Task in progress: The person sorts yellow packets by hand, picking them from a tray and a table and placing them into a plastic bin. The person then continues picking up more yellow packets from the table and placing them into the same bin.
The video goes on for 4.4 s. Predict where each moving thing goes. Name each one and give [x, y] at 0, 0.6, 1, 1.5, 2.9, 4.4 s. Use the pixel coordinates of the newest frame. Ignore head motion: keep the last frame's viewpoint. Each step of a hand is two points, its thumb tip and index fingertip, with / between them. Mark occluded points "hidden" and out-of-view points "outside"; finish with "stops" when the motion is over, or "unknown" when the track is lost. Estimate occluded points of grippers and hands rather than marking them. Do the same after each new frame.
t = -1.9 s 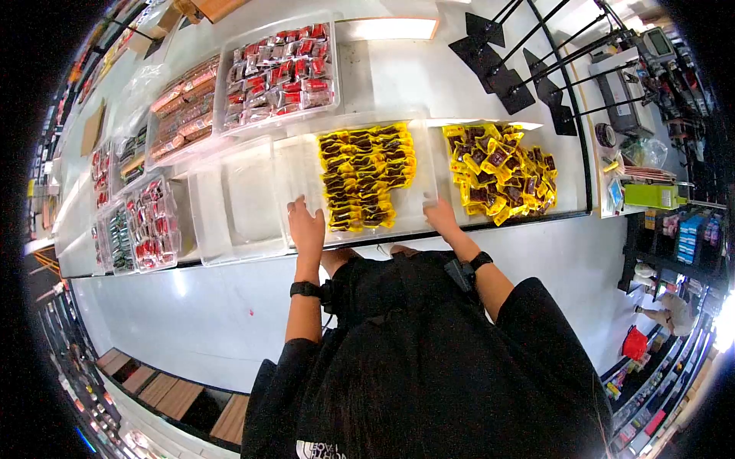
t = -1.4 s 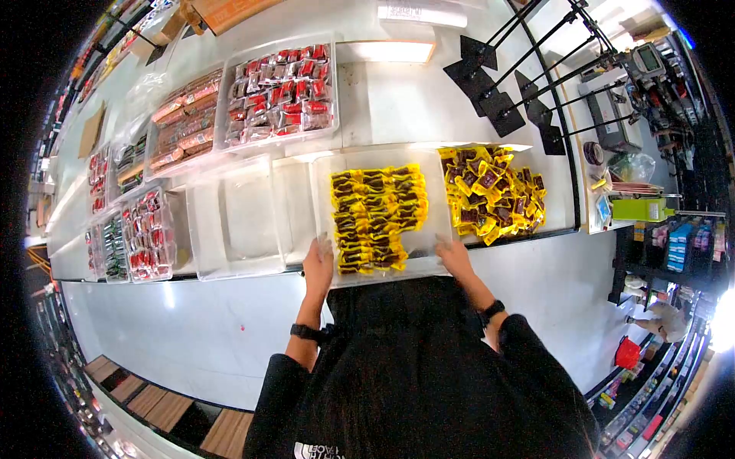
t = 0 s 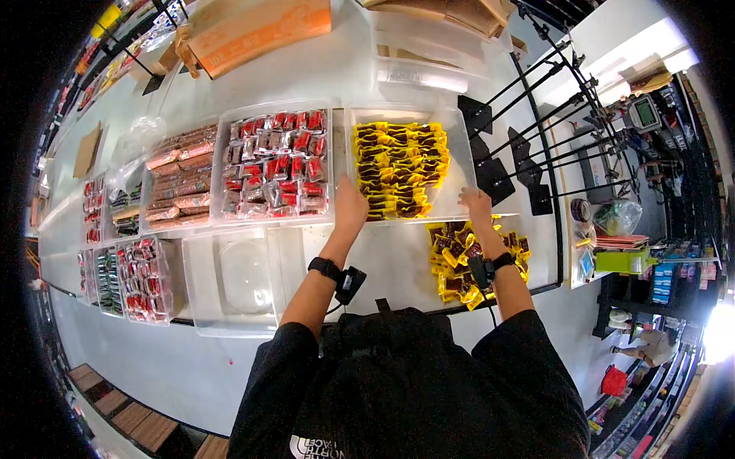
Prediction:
clear plastic bin, mostly empty: [233, 279] [233, 279] [332, 289] [388, 278] [398, 276] [398, 276]
left hand: [356, 190]/[349, 173] [292, 318]/[276, 306] [368, 352]/[363, 339] [305, 309]/[301, 298] [349, 282]/[347, 271] [391, 271]/[388, 261]
right hand: [463, 192]/[465, 187] [384, 294]/[390, 283] [365, 314]/[376, 302] [426, 305]/[435, 291] [470, 294]/[474, 277] [408, 270]/[403, 277]

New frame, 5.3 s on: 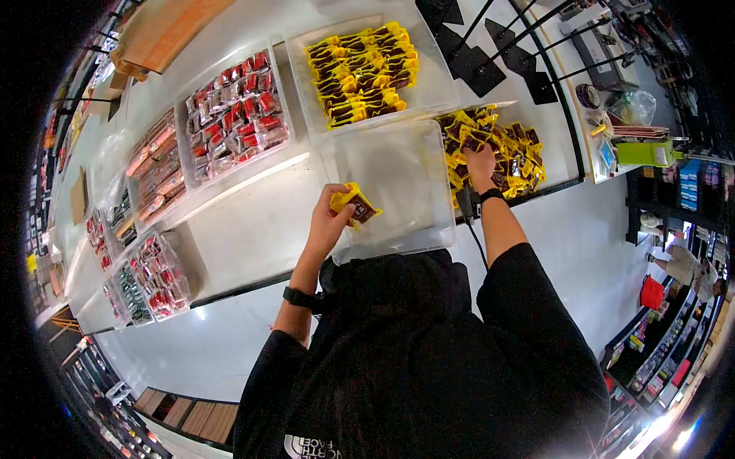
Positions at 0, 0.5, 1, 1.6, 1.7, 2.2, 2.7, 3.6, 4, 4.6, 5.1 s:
small stack of yellow snack packets: [356, 204] [368, 178] [378, 193] [381, 194] [380, 192] [374, 191] [348, 198] [379, 195] [384, 198] [382, 195] [360, 164]
left hand: [351, 202]/[347, 190] [370, 185]/[373, 169] [374, 189]/[366, 180] [381, 200]/[352, 168] [382, 198]/[355, 168] [372, 200]/[375, 191] [351, 208]/[349, 199] [390, 203]/[385, 186] [389, 209]/[380, 189] [385, 210]/[356, 174] [366, 175]/[353, 164]
right hand: [466, 145]/[484, 144] [407, 183]/[405, 175] [383, 205]/[390, 200] [389, 204]/[397, 190] [389, 204]/[396, 191] [426, 175]/[430, 165] [472, 140]/[472, 120] [388, 204]/[392, 185] [395, 200]/[409, 178] [379, 201]/[379, 184] [358, 175]/[362, 156]

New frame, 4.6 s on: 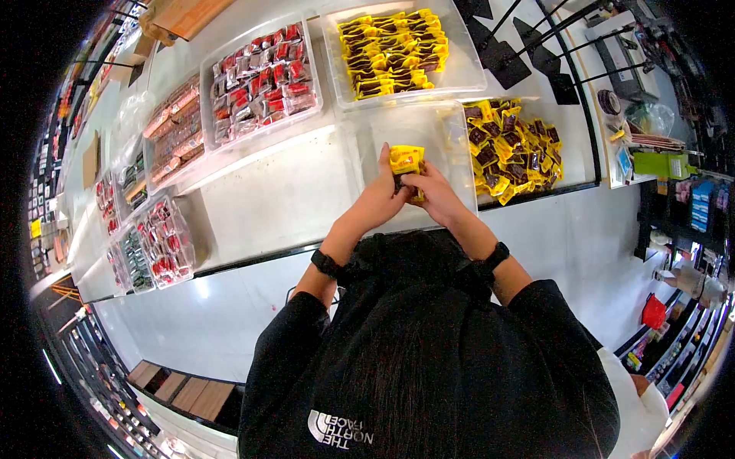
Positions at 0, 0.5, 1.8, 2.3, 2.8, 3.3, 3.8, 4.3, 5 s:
small stack of yellow snack packets: [407, 168] [385, 142] [361, 144] stops
left hand: [408, 182]/[382, 145] [388, 152]/[377, 140] [363, 144]/[368, 140] [369, 142]/[365, 136] [372, 140]/[369, 137] [367, 139]/[359, 139] [369, 141]/[358, 143] [368, 142]/[358, 144] [358, 143]/[362, 143]
right hand: [404, 173]/[404, 158] [382, 150]/[386, 133] [369, 142]/[370, 133] [371, 145]/[371, 131] [374, 142]/[369, 131] [371, 143]/[367, 132] [375, 142]/[375, 129] [367, 146]/[367, 135] [364, 139]/[363, 137]

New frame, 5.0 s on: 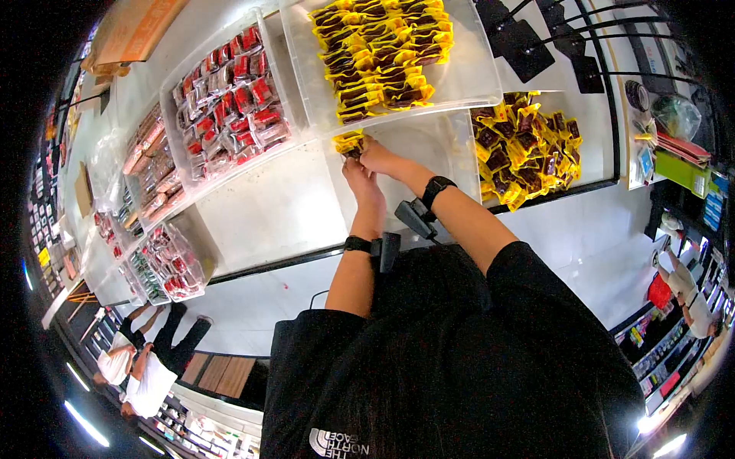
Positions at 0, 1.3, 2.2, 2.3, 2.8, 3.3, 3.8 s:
yellow and brown snack packet: hidden [478, 128] [389, 159] [373, 156] [360, 154] [358, 148] [355, 154]
left hand: [348, 155]/[353, 151] [341, 157]/[350, 150] [370, 176]/[379, 173] [365, 176]/[374, 173] [352, 166]/[358, 161] [355, 156]/[358, 150] [362, 162]/[350, 155]
right hand: [353, 151]/[353, 144] [487, 143]/[475, 129] [373, 166]/[383, 152] [363, 162]/[376, 150] [359, 154]/[371, 142] [356, 153]/[368, 140] [373, 165]/[380, 147]

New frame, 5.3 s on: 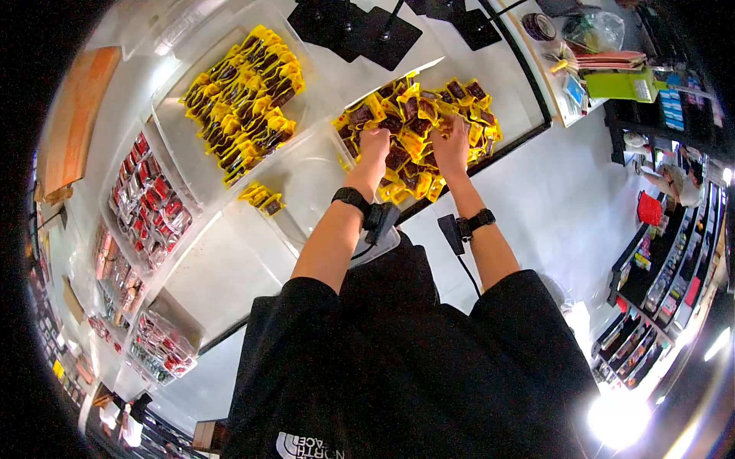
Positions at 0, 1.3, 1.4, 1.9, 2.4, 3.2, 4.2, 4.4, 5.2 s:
thick bunch of yellow snack packets: [372, 127] [400, 140] [401, 147] [384, 178] [393, 203] [368, 153] [376, 172] [360, 174] [330, 184]
left hand: [387, 129]/[380, 131] [398, 151]/[394, 145] [391, 158]/[389, 150] [400, 205]/[395, 173] [400, 213]/[399, 191] [372, 151]/[367, 137] [375, 178]/[372, 160] [363, 178]/[362, 163] [342, 191]/[334, 175]
right hand: [433, 124]/[448, 112] [418, 138]/[416, 126] [415, 141]/[411, 129] [400, 176]/[404, 150] [395, 188]/[403, 175] [419, 135]/[416, 131] [440, 138]/[446, 132] [432, 122]/[451, 110] [408, 184]/[408, 167]

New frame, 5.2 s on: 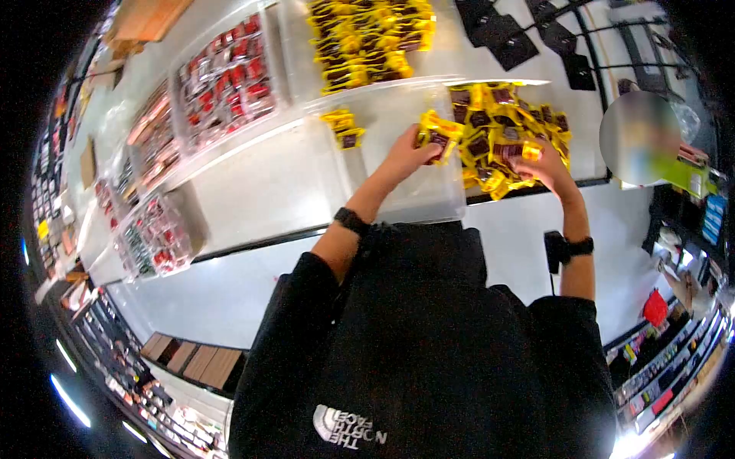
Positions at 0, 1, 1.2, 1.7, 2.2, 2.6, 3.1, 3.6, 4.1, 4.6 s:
thick bunch of yellow snack packets: [439, 137] [377, 160] [380, 158] [365, 143] [356, 148] [355, 151] [354, 149] [337, 149] [354, 150] [347, 148]
left hand: [449, 146]/[442, 131] [393, 178]/[392, 157] [388, 171]/[383, 145] [368, 156]/[352, 140] [368, 163]/[357, 156] [365, 161]/[362, 155] [363, 162]/[366, 155] [364, 162]/[365, 157] [358, 163]/[366, 158] [357, 156]/[366, 152]
right hand: [512, 165]/[512, 153] [385, 168]/[409, 136] [377, 169]/[384, 155] [364, 155]/[371, 135] [361, 154]/[368, 131] [364, 159]/[369, 134] [365, 149]/[367, 128] [351, 155]/[345, 132] [350, 142]/[361, 122] [349, 136]/[369, 109]

